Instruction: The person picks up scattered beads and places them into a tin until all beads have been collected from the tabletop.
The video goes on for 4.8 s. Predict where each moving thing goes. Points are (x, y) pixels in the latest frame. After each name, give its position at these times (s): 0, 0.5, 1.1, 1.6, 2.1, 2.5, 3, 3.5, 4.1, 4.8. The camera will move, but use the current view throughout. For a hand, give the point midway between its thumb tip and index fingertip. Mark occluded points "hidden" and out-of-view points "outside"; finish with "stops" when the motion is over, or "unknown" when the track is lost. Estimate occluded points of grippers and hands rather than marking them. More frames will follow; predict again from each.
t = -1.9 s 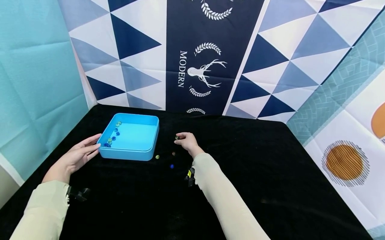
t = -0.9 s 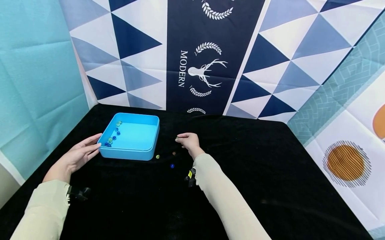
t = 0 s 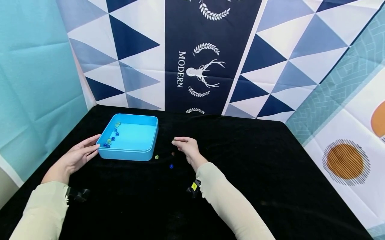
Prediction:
dark glass bead: (173, 141) (166, 141) (149, 138) (140, 136) hidden hidden hidden hidden hidden hidden
right hand: (179, 140) (173, 141) (154, 138) (146, 136) (148, 136) (152, 138) (160, 144) (168, 152) (174, 160) (176, 169)

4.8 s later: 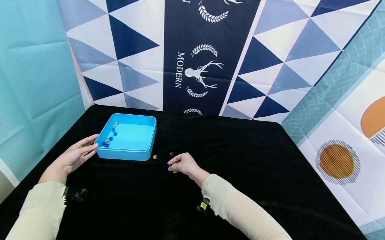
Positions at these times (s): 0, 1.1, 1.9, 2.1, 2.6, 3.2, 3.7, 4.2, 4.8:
blue glass bead: (170, 166) (164, 154) (154, 144) (149, 142) (142, 138) (117, 126) stops
right hand: (175, 168) (169, 156) (159, 145) (154, 143) (147, 138) (146, 138) (151, 141) (162, 146) (179, 150)

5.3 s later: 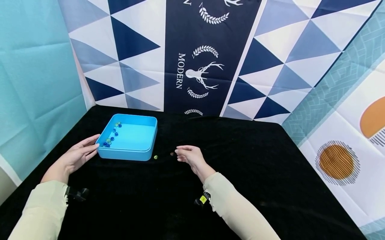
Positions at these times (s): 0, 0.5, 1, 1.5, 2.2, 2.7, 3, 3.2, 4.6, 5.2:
brown glass bead: (172, 154) (172, 154) (171, 154) (170, 151) (161, 144) (149, 138) (143, 138) (142, 138) (118, 129) (118, 129)
right hand: (182, 150) (178, 153) (177, 154) (177, 150) (168, 142) (154, 137) (148, 138) (147, 137) (161, 144) (161, 154)

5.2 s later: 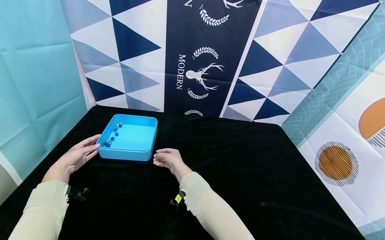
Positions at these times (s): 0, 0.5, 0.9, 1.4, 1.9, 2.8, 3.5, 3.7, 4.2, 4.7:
green glass bead: (155, 157) (154, 157) (155, 157) (157, 153) (157, 147) (148, 137) (139, 146) stops
right hand: (161, 154) (161, 156) (160, 157) (164, 150) (164, 145) (153, 138) (150, 136) (150, 137) (154, 140) (162, 144)

